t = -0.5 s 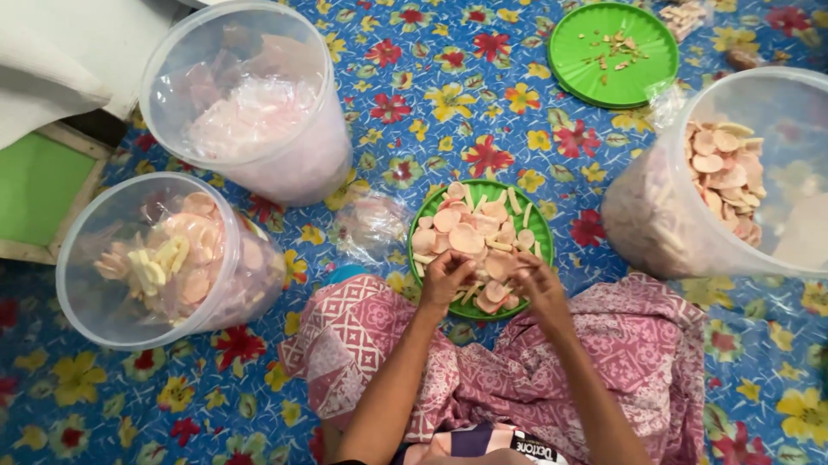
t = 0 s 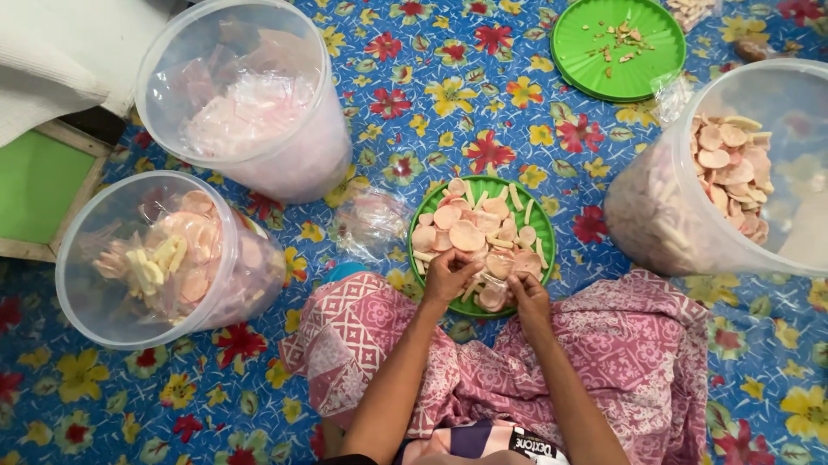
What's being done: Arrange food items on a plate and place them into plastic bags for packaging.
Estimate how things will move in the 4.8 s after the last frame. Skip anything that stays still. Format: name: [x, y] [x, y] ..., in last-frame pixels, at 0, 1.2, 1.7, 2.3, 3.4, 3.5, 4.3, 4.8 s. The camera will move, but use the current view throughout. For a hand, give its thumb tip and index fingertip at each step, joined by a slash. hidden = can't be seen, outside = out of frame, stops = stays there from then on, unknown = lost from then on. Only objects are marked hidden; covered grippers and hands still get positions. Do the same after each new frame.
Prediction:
left hand: [481, 264]/[471, 261] [505, 285]/[499, 279] [497, 278]/[491, 277] [495, 282]/[488, 281] [490, 291]/[489, 280] [487, 286]/[486, 277] [478, 273]/[478, 267] [486, 282]/[481, 278]
right hand: [512, 276]/[509, 276] [503, 283]/[503, 282] [499, 283]/[499, 282] [505, 285]/[499, 281] [501, 293]/[501, 285] [504, 289]/[503, 279] stops

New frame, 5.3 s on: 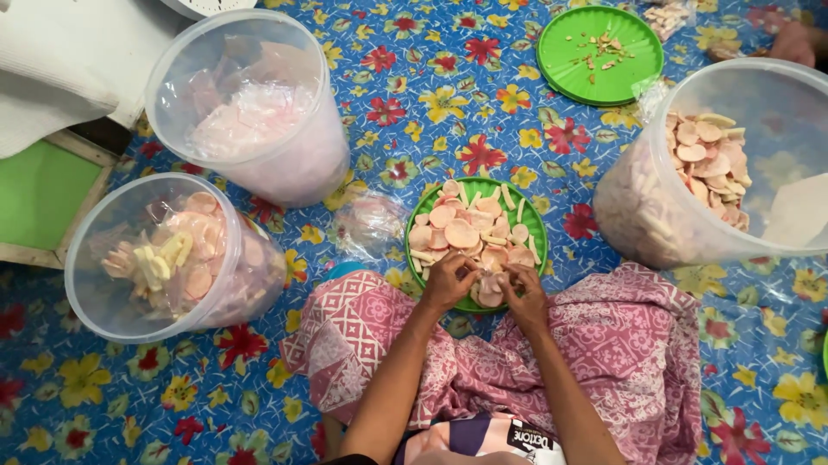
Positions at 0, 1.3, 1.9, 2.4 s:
left hand: [480, 273]/[476, 269] [493, 282]/[491, 262] [490, 275]/[488, 268] [461, 248]/[457, 241]

